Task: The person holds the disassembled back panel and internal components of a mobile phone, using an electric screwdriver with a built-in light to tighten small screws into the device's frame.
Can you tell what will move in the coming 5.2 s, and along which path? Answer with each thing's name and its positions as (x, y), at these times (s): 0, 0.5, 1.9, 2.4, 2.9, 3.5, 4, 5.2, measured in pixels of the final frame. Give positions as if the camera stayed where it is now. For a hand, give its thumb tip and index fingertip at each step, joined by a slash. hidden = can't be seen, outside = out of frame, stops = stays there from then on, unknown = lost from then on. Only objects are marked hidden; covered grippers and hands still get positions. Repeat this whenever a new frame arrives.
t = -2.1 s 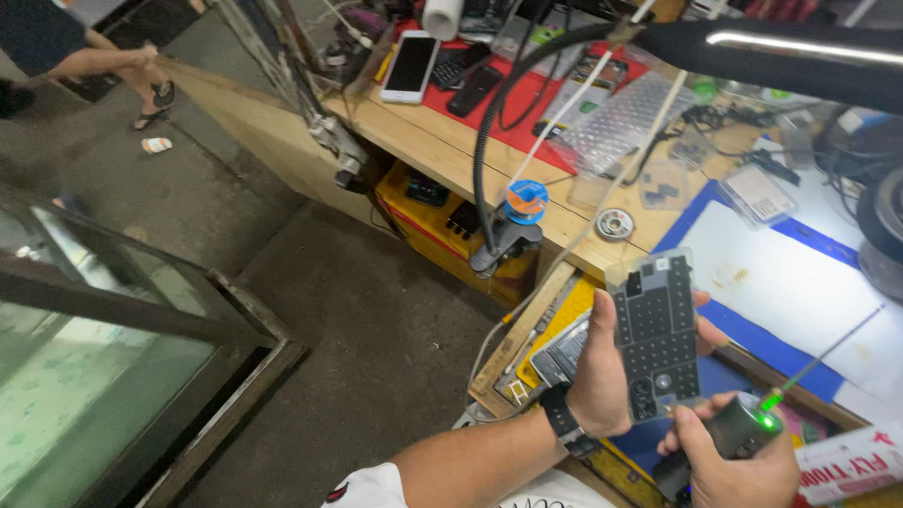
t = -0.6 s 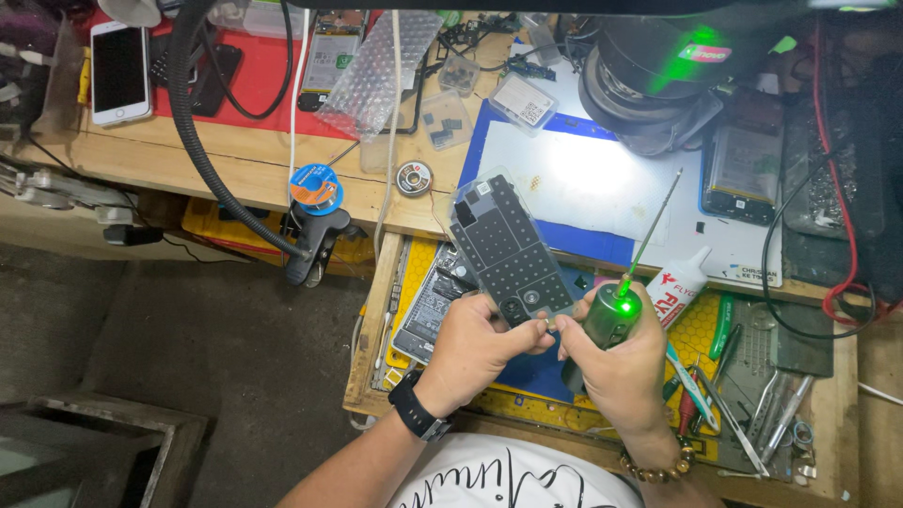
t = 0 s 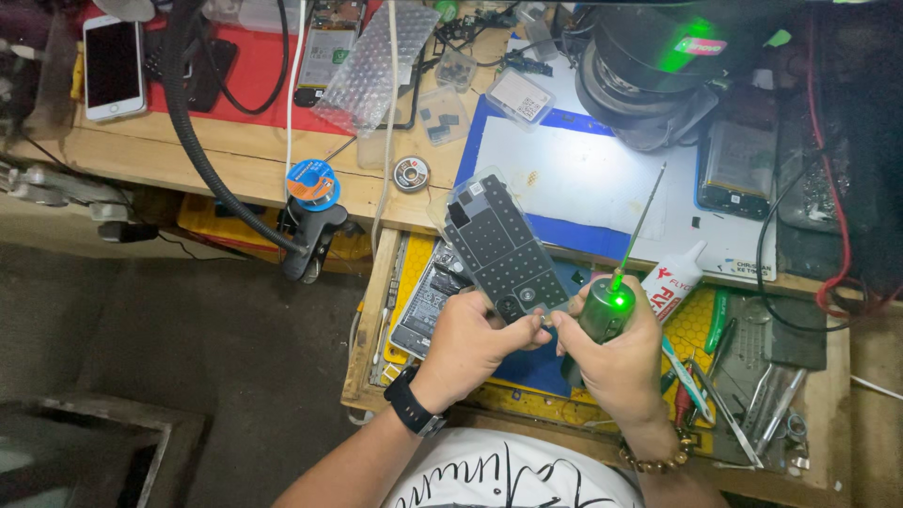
dark phone back panel: (504, 250) (502, 257) (503, 263) (492, 325) (492, 332) (476, 340) (409, 327) (514, 337)
black electric screwdriver with green light: (598, 325) (595, 327) (595, 329) (600, 373) (593, 386) (611, 409) (618, 412) (586, 395)
left hand: (539, 318)/(544, 312) (539, 321)/(543, 319) (543, 330)/(542, 323) (396, 242)/(488, 222) (408, 247)/(503, 231) (450, 248)/(510, 251) (450, 256)/(438, 237) (564, 256)/(586, 252)
right hand: (556, 316)/(583, 291) (554, 320)/(580, 297) (557, 325)/(579, 307) (562, 373)/(579, 347) (556, 387)/(570, 359) (608, 376)/(582, 359) (621, 382)/(591, 359) (556, 405)/(552, 353)

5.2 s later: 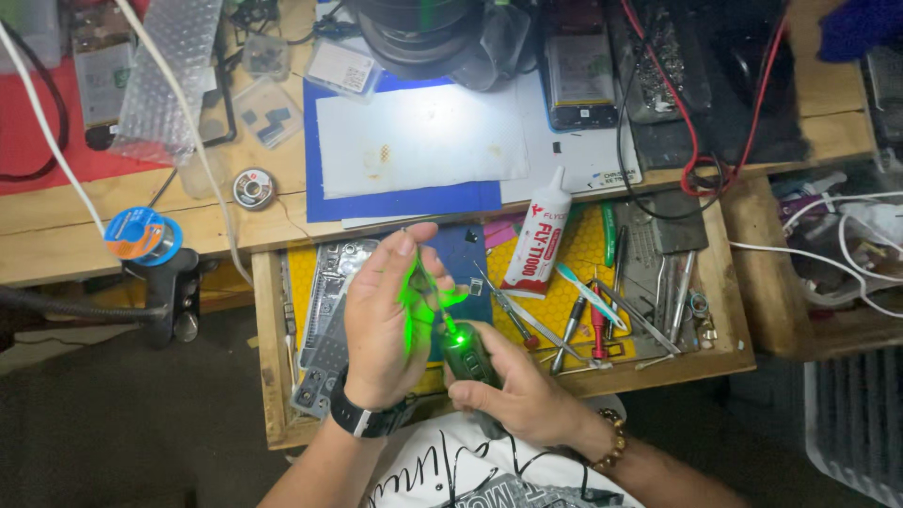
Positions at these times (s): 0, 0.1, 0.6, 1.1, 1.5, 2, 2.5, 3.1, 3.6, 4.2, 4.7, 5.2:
black electric screwdriver with green light: (474, 374) (471, 373) (470, 379) (448, 400) (462, 405) (468, 408) (477, 422) (452, 401) (468, 389) (480, 391) (449, 401) (428, 363)
white and red glue tube: (538, 240) (538, 240) (538, 240) (538, 240) (538, 240) (538, 240) (538, 240) (538, 240) (588, 231) (854, 127) hidden hidden
metal scalpel: hidden hidden hidden hidden hidden hidden (698, 337) (644, 276) (621, 242) (896, 98) (708, 153) (455, 226)
slim dark hand screwdriver: (621, 303) (621, 303) (621, 303) (640, 311) (644, 322) (623, 269) stops
left hand: (403, 244)/(429, 231) (405, 251)/(430, 233) (412, 258)/(432, 235) (395, 259)/(418, 238) (429, 268)/(449, 253) (440, 261)/(465, 256) (483, 278)/(503, 274) (443, 240)/(462, 258) (454, 241)/(473, 247) (466, 242)/(467, 246) (440, 253)/(456, 252) (425, 254)/(442, 247)
right hand: (452, 391)/(442, 338) (449, 390)/(441, 328) (451, 408)/(451, 326) (655, 314)/(663, 288) (655, 340)/(667, 325) (704, 303)/(711, 293) (720, 346)/(695, 322) (635, 271)/(641, 260) (569, 248)/(586, 236) (839, 136)/(886, 130) (592, 248)/(567, 229) (460, 237)/(445, 206)

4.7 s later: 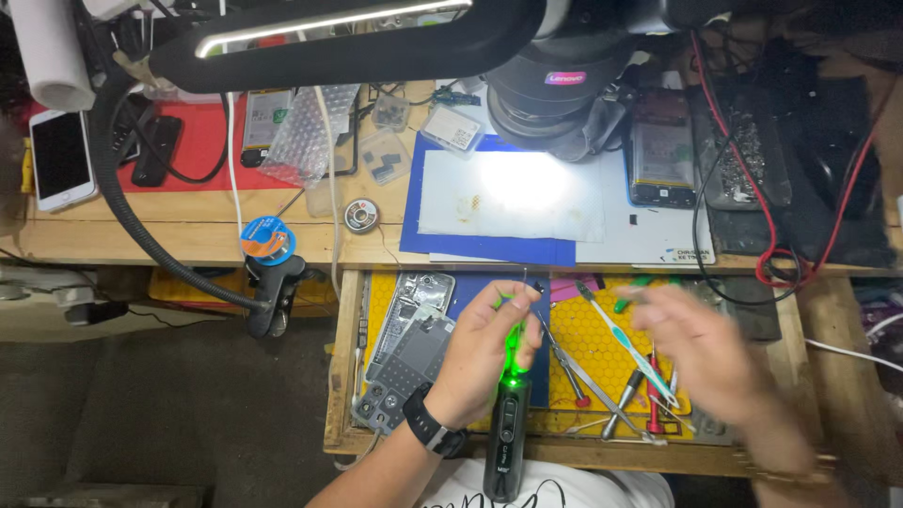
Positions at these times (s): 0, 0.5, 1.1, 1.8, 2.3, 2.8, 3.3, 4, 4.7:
black electric screwdriver with green light: (506, 435) (486, 397) (485, 391) (485, 392) (484, 397) (486, 400) (488, 397) (486, 387) (487, 388)
metal scalpel: (786, 253) (537, 276) (522, 276) (514, 268) (517, 269) (522, 267) (522, 283) (521, 278) (516, 268)
left hand: (521, 297)/(534, 299) (500, 296)/(515, 293) (498, 296)/(506, 271) (498, 297)/(506, 271) (500, 300)/(507, 271) (500, 301)/(507, 273) (501, 301)/(514, 291) (503, 303)/(506, 294) (504, 302)/(506, 296)
right hand: (658, 321)/(634, 300) (539, 287)/(531, 258) (534, 287)/(506, 256) (527, 285)/(502, 251) (525, 283)/(504, 249) (523, 268)/(510, 239) (530, 294)/(515, 264) (535, 297)/(514, 261) (526, 285)/(509, 250)

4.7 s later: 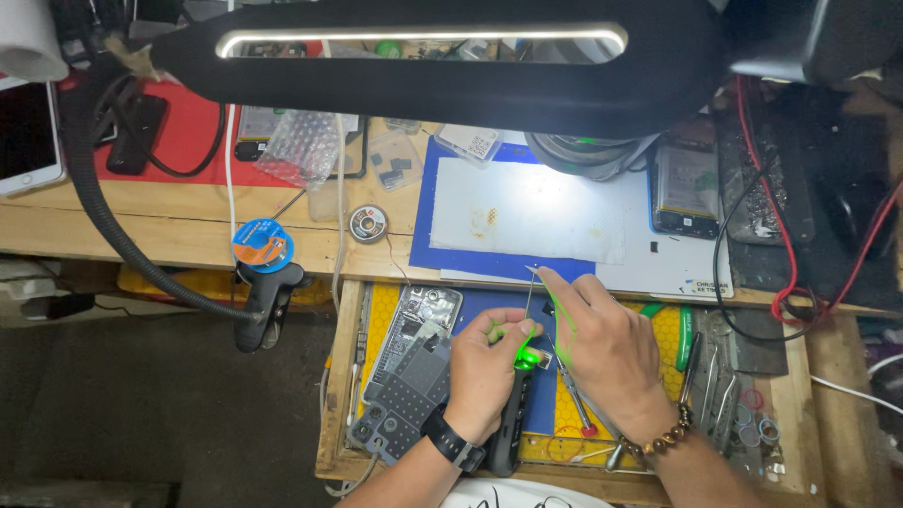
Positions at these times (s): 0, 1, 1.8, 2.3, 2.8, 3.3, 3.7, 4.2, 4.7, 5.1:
metal scalpel: (550, 292) (545, 302) (545, 287) (546, 284) (544, 284) (535, 307) (537, 310) (543, 307) stops
left hand: (530, 325)/(529, 317) (518, 318)/(527, 316) stops
right hand: (560, 311)/(543, 273) (554, 322)/(535, 284) (556, 306)/(538, 269) (552, 303)/(535, 266) (553, 302)/(537, 266) (547, 324)/(528, 288) (551, 326)/(532, 290) (554, 327)/(533, 291) (557, 326)/(537, 286) (558, 324)/(537, 286)

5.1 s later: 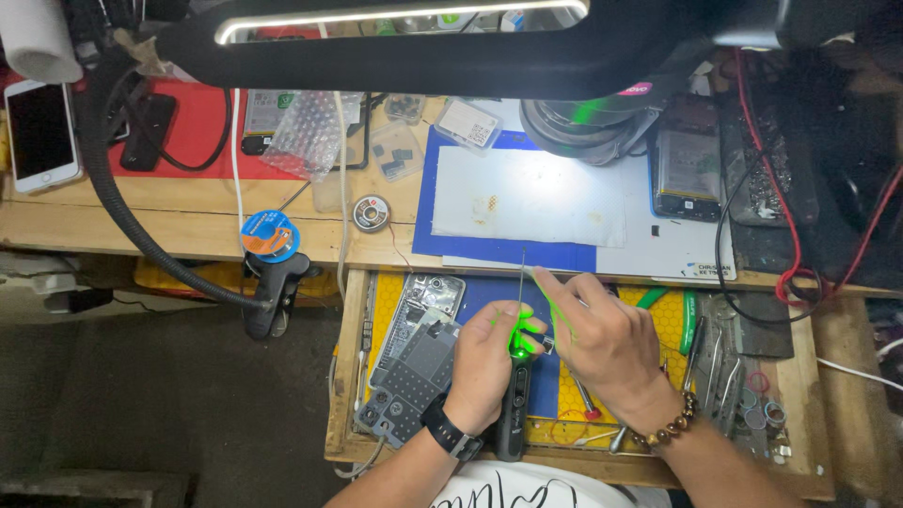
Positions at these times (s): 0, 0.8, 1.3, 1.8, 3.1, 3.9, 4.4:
black electric screwdriver with green light: (514, 404) (514, 404) (520, 409) (515, 422) (526, 433) (560, 447) (566, 442)
metal scalpel: (545, 288) (545, 290) (548, 293) (558, 292) (628, 282) outside (770, 410)
left hand: (516, 306)/(530, 313) (514, 305)/(532, 313) (521, 308)/(537, 318) (522, 313)/(537, 321) (559, 329)/(570, 339) (581, 335)/(593, 343) (590, 331)/(597, 335)
right hand: (560, 307)/(539, 270) (561, 312)/(538, 273) (561, 307)/(541, 273) (574, 310)/(552, 275) (597, 261)/(590, 260) outside (758, 408)/(771, 380)

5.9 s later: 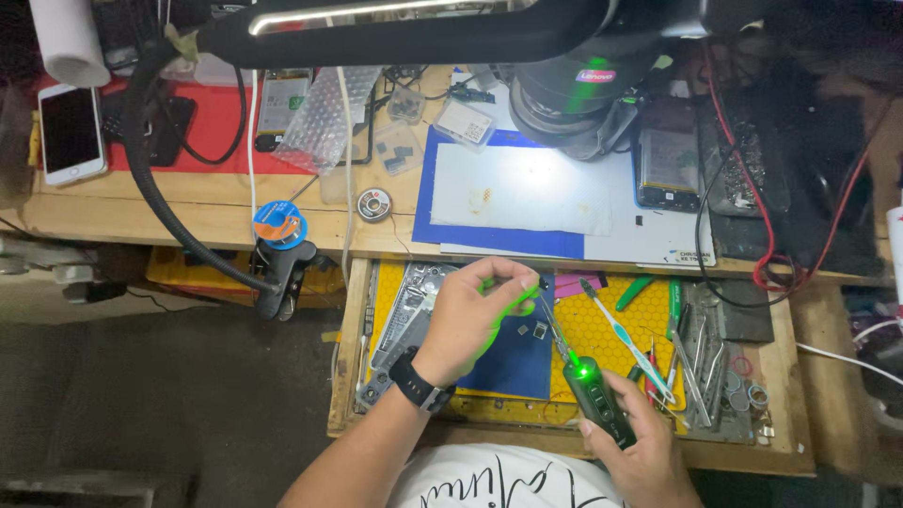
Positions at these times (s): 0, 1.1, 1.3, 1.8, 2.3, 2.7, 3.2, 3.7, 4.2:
dark phone back panel: (395, 358) (420, 355) (426, 349) (480, 222) (469, 198) (463, 202) stops
black electric screwdriver with green light: (600, 404) (591, 418) (592, 421) (598, 419) (602, 422) (602, 420) (605, 419) (604, 424) (601, 426)
left hand: (532, 279)/(534, 277) (431, 385)/(391, 330) (435, 374)/(397, 320) (481, 255)/(463, 193) (477, 235)/(479, 220) (483, 258)/(485, 245) (311, 301)/(302, 307) (458, 283)/(469, 260) (475, 282)/(475, 277)
right hand: (585, 425)/(599, 375) (602, 400)/(576, 382) (605, 401)/(577, 380) (619, 382)/(578, 382) (620, 385)/(578, 380) (620, 387)/(579, 378) (623, 386)/(582, 373) (622, 391)/(582, 381) (616, 395)/(577, 383)

